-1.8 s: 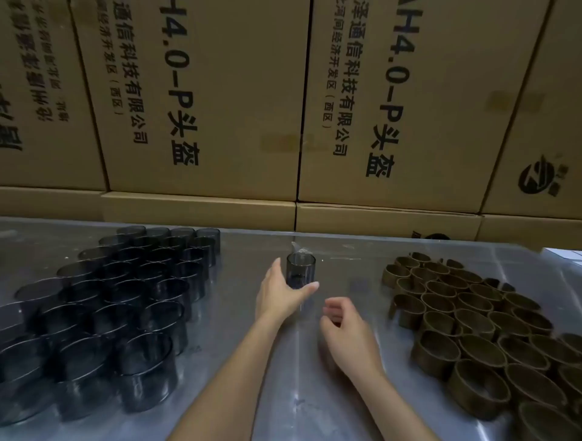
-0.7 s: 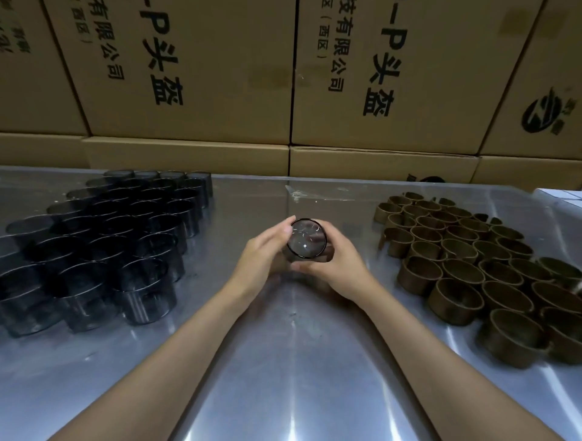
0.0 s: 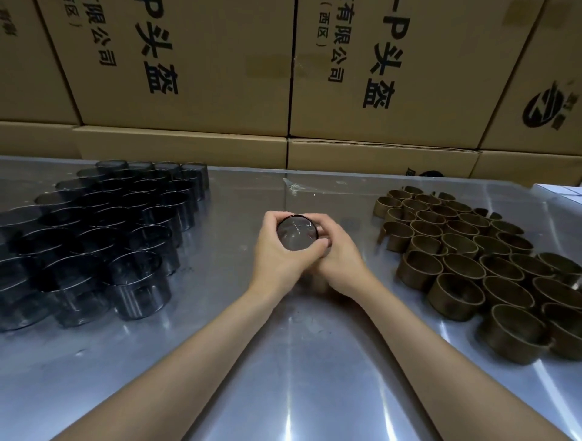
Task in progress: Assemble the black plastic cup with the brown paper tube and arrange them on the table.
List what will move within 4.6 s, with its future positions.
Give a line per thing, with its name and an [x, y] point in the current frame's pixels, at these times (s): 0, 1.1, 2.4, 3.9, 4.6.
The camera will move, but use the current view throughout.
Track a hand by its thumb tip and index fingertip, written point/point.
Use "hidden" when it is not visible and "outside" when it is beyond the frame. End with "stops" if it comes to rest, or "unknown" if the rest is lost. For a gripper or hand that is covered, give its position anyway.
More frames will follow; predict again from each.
black translucent plastic cup: [297, 235] [307, 230] [330, 222] [303, 229] [298, 230]
left hand: [324, 243]/[297, 220] [299, 203]/[306, 211] [316, 202]/[328, 201] [311, 241]/[298, 206] [294, 235]/[292, 207]
right hand: [295, 260]/[294, 220] [291, 238]/[301, 222] [345, 197]/[313, 233] [313, 200]/[299, 218] [317, 228]/[305, 202]

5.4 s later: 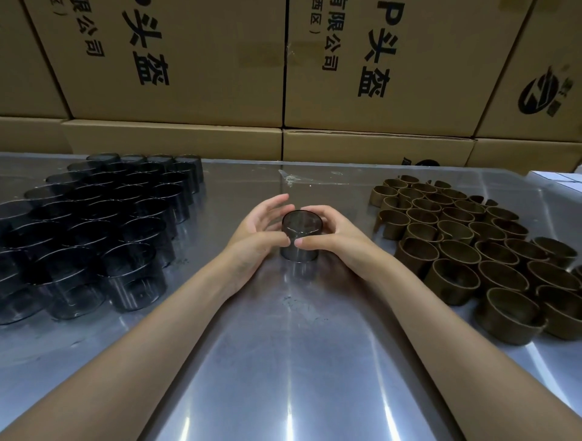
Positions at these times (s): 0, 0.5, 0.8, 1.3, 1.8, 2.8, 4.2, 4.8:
brown paper tube: [392, 224] [367, 221] [353, 220] [331, 218] [348, 221] [295, 195] [300, 215] [302, 200]
left hand: [287, 246]/[291, 199] [290, 225]/[285, 196] [285, 209]/[272, 188] [282, 208]/[288, 200] [281, 207]/[288, 202] [285, 190]/[300, 176] [293, 215]/[311, 223] [287, 201]/[304, 208]
right hand: [294, 244]/[297, 213] [353, 224]/[368, 211] [357, 213]/[350, 202] [328, 218]/[324, 199] [346, 220]/[343, 209] [297, 173]/[304, 197] [302, 215]/[306, 207] [306, 204]/[305, 206]

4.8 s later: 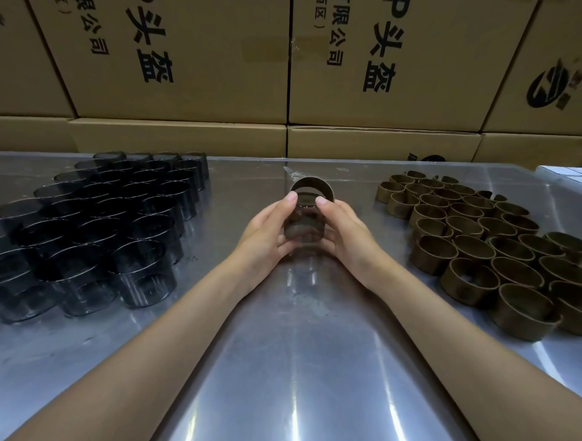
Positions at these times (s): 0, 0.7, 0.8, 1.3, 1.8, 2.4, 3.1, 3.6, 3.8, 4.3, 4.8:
black translucent plastic cup: [306, 223] [302, 223] [304, 223] [314, 217] [319, 215] [313, 245] [303, 243] [286, 218] [272, 203] [251, 177] [245, 177]
brown paper tube: [311, 195] [307, 204] [308, 204] [315, 207] [319, 212] [312, 228] [303, 232] [286, 221] [272, 204] [251, 179] [246, 178]
left hand: [295, 197]/[311, 204] [292, 202]/[294, 196] [295, 202]/[293, 193] [297, 198]/[312, 212] [298, 203]/[320, 212] [292, 189]/[306, 222] [293, 193]/[291, 227] [296, 229]/[280, 206] [281, 212]/[253, 184] [257, 180]/[234, 162] [250, 179]/[229, 162]
right hand: [315, 200]/[312, 203] [320, 209]/[307, 201] [321, 208]/[300, 203] [342, 208]/[302, 211] [349, 204]/[304, 210] [325, 175]/[324, 219] [316, 180]/[318, 227] [336, 191]/[331, 204] [333, 197]/[329, 206] [320, 208]/[317, 217] [318, 208]/[315, 217]

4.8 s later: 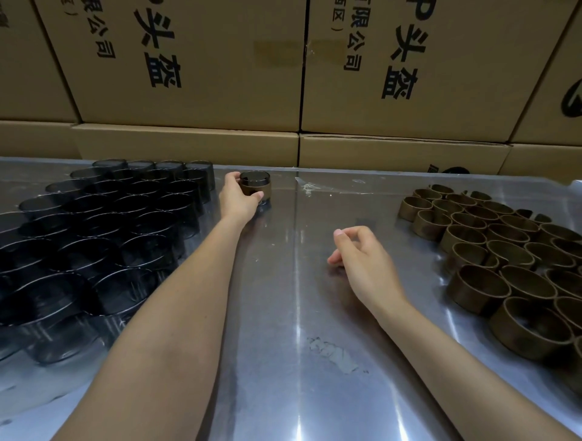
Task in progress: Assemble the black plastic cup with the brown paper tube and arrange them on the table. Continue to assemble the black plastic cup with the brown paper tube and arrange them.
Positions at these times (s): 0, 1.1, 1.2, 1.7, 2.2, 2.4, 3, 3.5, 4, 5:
black translucent plastic cup: [125, 305] [125, 305] [125, 305] [305, 281] [316, 292] [317, 290] [304, 304] [317, 292] [311, 297] [337, 285]
left hand: [260, 191]/[237, 172] [253, 297]/[244, 265] [212, 293]/[213, 262] [334, 330]/[367, 285] [339, 305]/[305, 240] [338, 300]/[311, 249] [340, 287]/[309, 269] [299, 263]/[317, 248] [345, 297]/[304, 268] [378, 286]/[341, 243]
right hand: [338, 228]/[334, 238] [371, 274]/[359, 275] [366, 277]/[354, 278] [339, 304]/[330, 287] [307, 339]/[317, 266] [307, 323]/[323, 271] [294, 343]/[327, 284] [303, 326]/[334, 277] [297, 338]/[328, 283] [359, 232]/[309, 288]

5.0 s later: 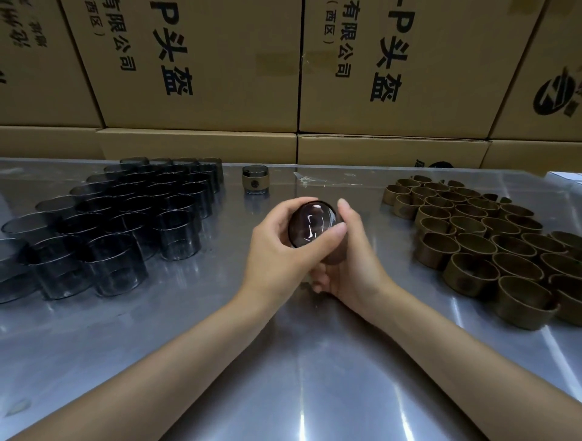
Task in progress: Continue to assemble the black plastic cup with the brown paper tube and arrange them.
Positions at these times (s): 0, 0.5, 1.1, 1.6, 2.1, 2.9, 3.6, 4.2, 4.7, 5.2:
black translucent plastic cup: [315, 227] [340, 231] [320, 233] [315, 227] [312, 227] [307, 233] [314, 239] [319, 247] stops
brown paper tube: [436, 250] [436, 250] [436, 250] [436, 250] [436, 250] [436, 250] [436, 250] [395, 247] [361, 245] [372, 212]
left hand: [345, 231]/[321, 205] [320, 204]/[334, 210] [349, 238]/[320, 218] [285, 207]/[298, 208] [313, 245]/[301, 208] [293, 246]/[297, 205] [320, 255]/[295, 206] [309, 241]/[297, 210] [307, 244]/[297, 212] [306, 238]/[297, 213]
right hand: [334, 198]/[298, 237] [345, 206]/[315, 243] [338, 204]/[308, 241] [312, 218]/[312, 204] [309, 214]/[310, 210] [309, 222]/[309, 215] [301, 258]/[318, 216] [383, 238]/[383, 206] [368, 254]/[342, 216] [363, 232]/[360, 223]

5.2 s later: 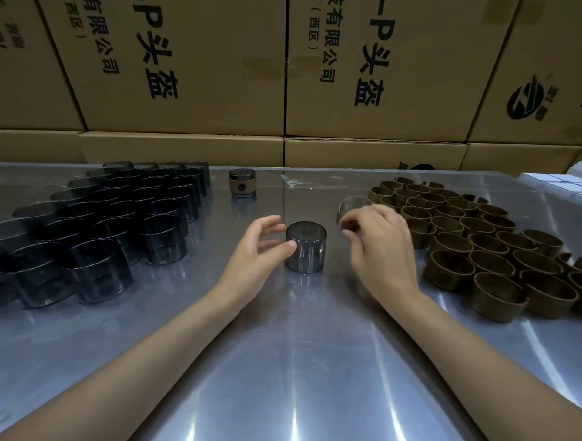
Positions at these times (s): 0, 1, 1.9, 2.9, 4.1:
brown paper tube: [355, 214] [297, 221] [298, 224] [300, 214] [307, 237]
left hand: [292, 240]/[283, 215] [295, 223]/[300, 236] [296, 226]/[300, 232] [288, 223]/[293, 225] [295, 250]/[315, 251]
right hand: [347, 233]/[344, 225] [299, 237]/[299, 244] [303, 225]/[296, 223] [311, 228]/[291, 214] [332, 243]/[290, 240]

